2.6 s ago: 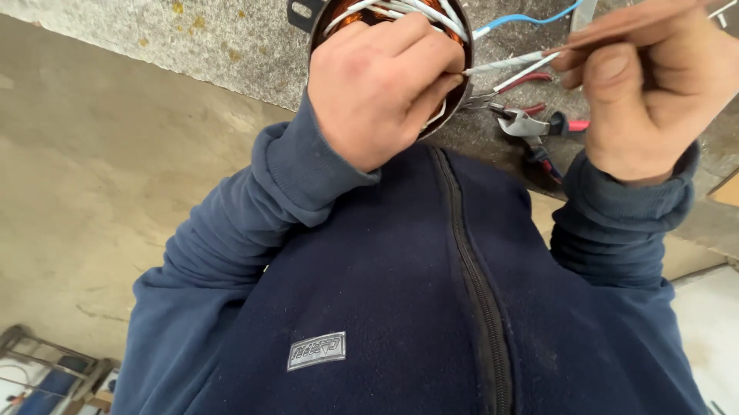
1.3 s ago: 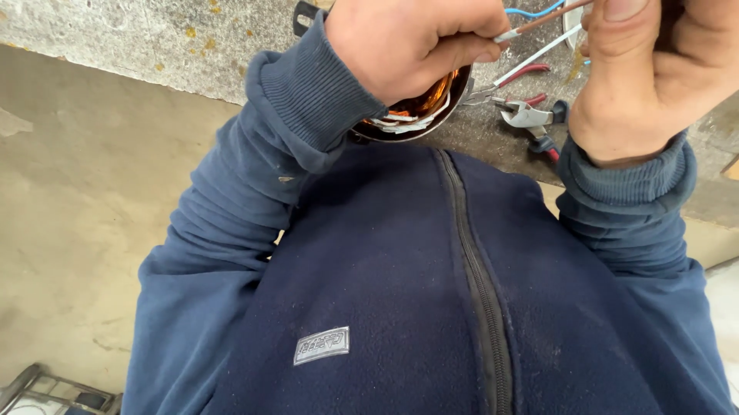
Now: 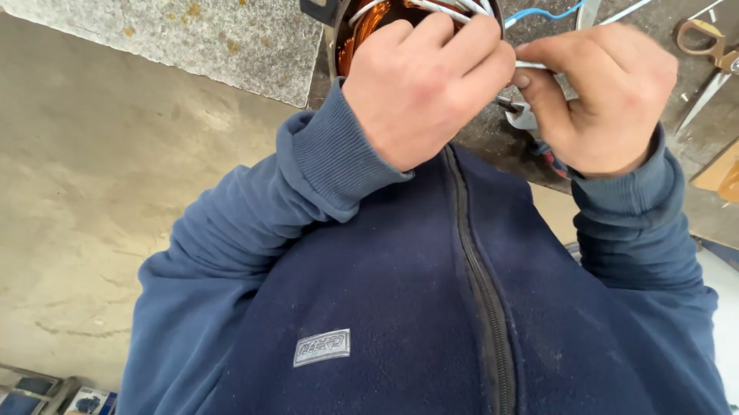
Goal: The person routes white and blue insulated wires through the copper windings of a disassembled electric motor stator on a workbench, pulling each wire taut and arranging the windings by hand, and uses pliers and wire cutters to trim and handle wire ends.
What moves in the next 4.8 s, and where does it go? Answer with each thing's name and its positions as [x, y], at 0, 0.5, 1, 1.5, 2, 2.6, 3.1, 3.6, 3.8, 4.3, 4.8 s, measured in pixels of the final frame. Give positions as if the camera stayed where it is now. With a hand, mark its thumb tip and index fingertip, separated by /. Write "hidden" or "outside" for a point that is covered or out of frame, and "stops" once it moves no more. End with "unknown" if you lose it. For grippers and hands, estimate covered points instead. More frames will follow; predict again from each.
motor stator with copper windings: [398, 29] [407, 33] [427, 33] [435, 30] [407, 51] [408, 66] [404, 66] stops
brown lead wire with short white sleeve: [529, 65] [514, 73] [524, 82] [525, 90] [514, 100] [511, 100] [513, 102] [508, 102] [509, 100] [527, 100] [515, 99]
left hand: [477, 75]/[492, 47] [481, 90]/[491, 65] [498, 87]/[521, 65] [520, 86]/[530, 68] [501, 106]/[511, 77] [489, 102]/[507, 72] [488, 105]/[506, 77] [488, 103]/[510, 74] [487, 101]/[509, 72] stops
right hand: [534, 74]/[536, 59] [520, 78]/[524, 72] [527, 88]/[534, 75] [520, 97]/[532, 85] [511, 118]/[528, 89] [509, 125]/[520, 95] [508, 123]/[526, 97] [509, 124]/[521, 101] [509, 119]/[523, 96] [510, 131]/[525, 90] [515, 128]/[522, 94]

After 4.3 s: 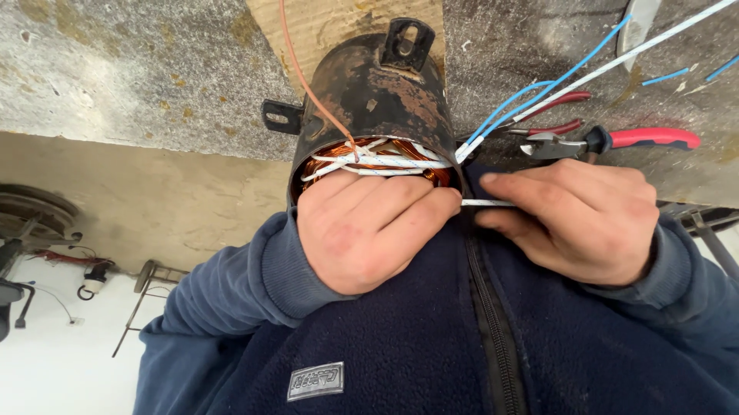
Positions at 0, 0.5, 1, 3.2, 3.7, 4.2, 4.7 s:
motor stator with copper windings: [374, 136] [373, 137] [367, 129] [398, 180] [398, 180] [398, 180] [399, 146]
brown lead wire with short white sleeve: [487, 203] [475, 200] [498, 208] [493, 176] [478, 189] [485, 184] [493, 178]
right hand: [484, 215]/[491, 182] [491, 208]/[488, 186] [506, 220]/[512, 188] [562, 204]/[581, 200] [557, 205]/[583, 214] [526, 206]/[538, 208] [540, 191]/[529, 190]

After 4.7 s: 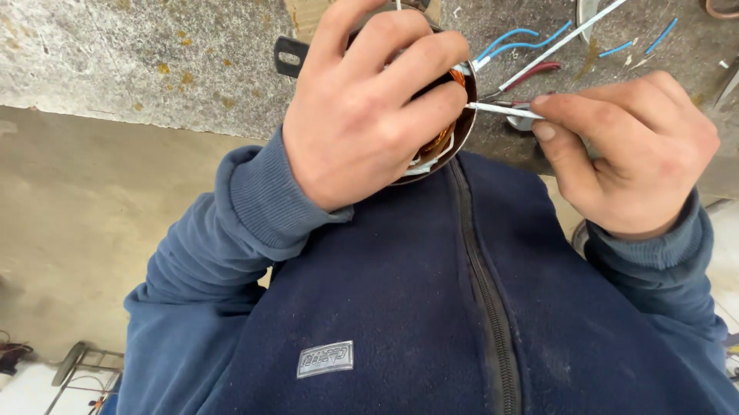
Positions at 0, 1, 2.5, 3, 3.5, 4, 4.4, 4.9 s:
motor stator with copper windings: [416, 104] [395, 82] [384, 59] [384, 59] [384, 59] [417, 124] [387, 102] [391, 103]
brown lead wire with short white sleeve: [514, 112] [523, 121] [527, 135] [547, 138] [535, 136] [502, 121] [464, 123] [467, 136]
left hand: [417, 115]/[436, 96] [436, 118]/[453, 106] [467, 124]/[471, 120] [516, 148]/[501, 124] [497, 139]/[490, 127] [415, 118]/[440, 105] [412, 127]/[418, 107] [414, 120]/[415, 96]
right hand: [556, 123]/[551, 111] [547, 127]/[567, 125] [545, 141]/[567, 131] [552, 142]/[573, 134] [553, 144]/[573, 136] [545, 126]/[554, 115] [470, 131]/[481, 110] [467, 126]/[471, 120]

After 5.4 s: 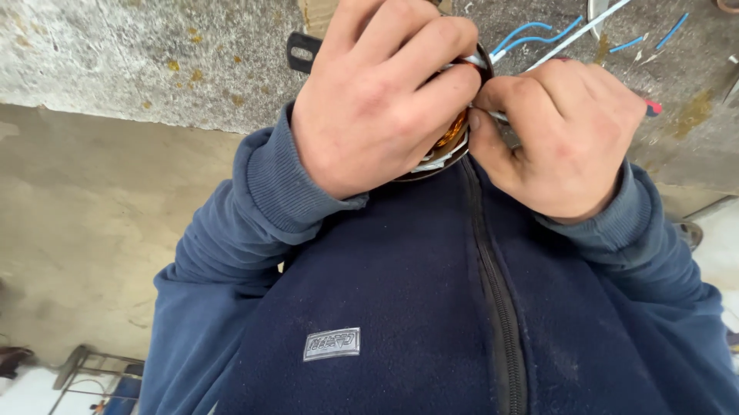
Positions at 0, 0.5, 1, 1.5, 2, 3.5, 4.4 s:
motor stator with copper windings: [421, 104] [415, 110] [399, 115] [399, 115] [399, 115] [419, 127] [427, 130]
brown lead wire with short white sleeve: [497, 116] [514, 128] [515, 125] [503, 120] [534, 162] hidden hidden
brown lead wire: hidden hidden hidden [385, 24] [420, 56] [290, 70] [288, 108]
left hand: [436, 112]/[450, 83] [440, 98]/[467, 83] [397, 102]/[439, 63] [368, 66]/outside [401, 81]/[368, 72] [426, 104]/[425, 52] [410, 84]/[414, 65]
right hand: [485, 106]/[497, 100] [549, 142]/[559, 129] [567, 132]/[575, 120] [595, 114]/[607, 105] [551, 130]/[574, 110] [476, 87]/[477, 82] [476, 112]/[484, 95]

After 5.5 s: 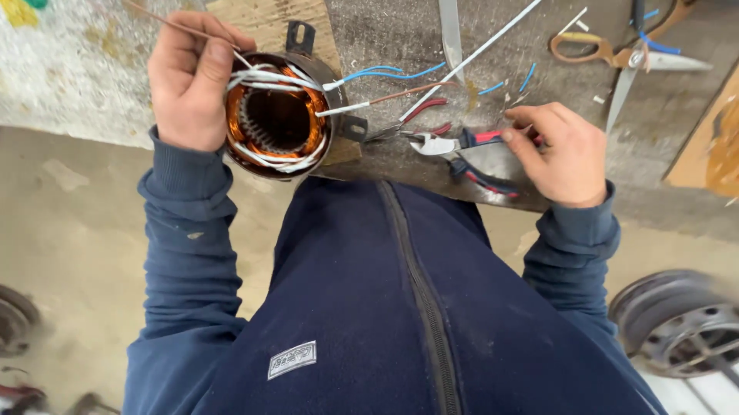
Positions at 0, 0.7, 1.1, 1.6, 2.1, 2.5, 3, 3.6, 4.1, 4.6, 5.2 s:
long white insulating sleeve: [491, 41] [541, 44] [476, 18] outside outside outside outside [50, 0] outside [0, 17] [8, 12]
brown lead wire: [179, 25] [234, 20] [220, 30] [203, 23] [197, 49] [169, 32] [103, 10] [141, 46] [96, 27] [98, 25] [106, 22]
left hand: [223, 41]/[223, 43] [219, 60]/[233, 21] [168, 70]/[190, 39] [190, 70]/[207, 33] [211, 67]/[235, 60] [234, 76]/[251, 61] [228, 77]/[248, 62] [214, 70]/[235, 57] [216, 76]/[227, 55] [219, 77]/[228, 60] [215, 77]/[220, 56]
right hand: [505, 132]/[512, 120] [557, 52]/[556, 38] unknown

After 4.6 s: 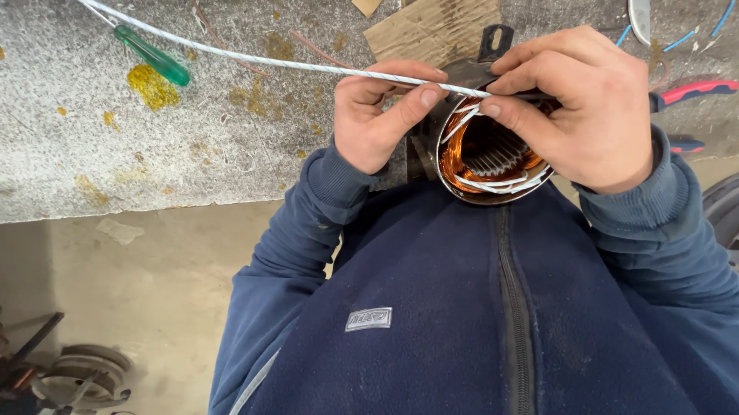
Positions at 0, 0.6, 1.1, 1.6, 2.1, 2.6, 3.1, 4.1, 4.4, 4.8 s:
long white insulating sleeve: [266, 61] [272, 56] [276, 53] [282, 49] [284, 48] [263, 64] [308, 71] [471, 174] [518, 192] [534, 212]
left hand: [432, 94]/[436, 77] [426, 95]/[426, 74] [428, 94]/[429, 73] [430, 91]/[430, 71] [431, 92]/[431, 72] [431, 92]/[428, 74] [427, 87]/[427, 70] [588, 212]/[603, 196] [612, 221]/[624, 212] [587, 220]/[588, 213]
right hand: [493, 105]/[507, 91] [499, 104]/[508, 95] [500, 107]/[510, 95] [497, 106]/[510, 94] [499, 104]/[512, 96] [497, 98]/[504, 73] [471, 89]/[473, 71] [600, 207]/[617, 201] [618, 218]/[634, 212] [667, 163]/[705, 134]

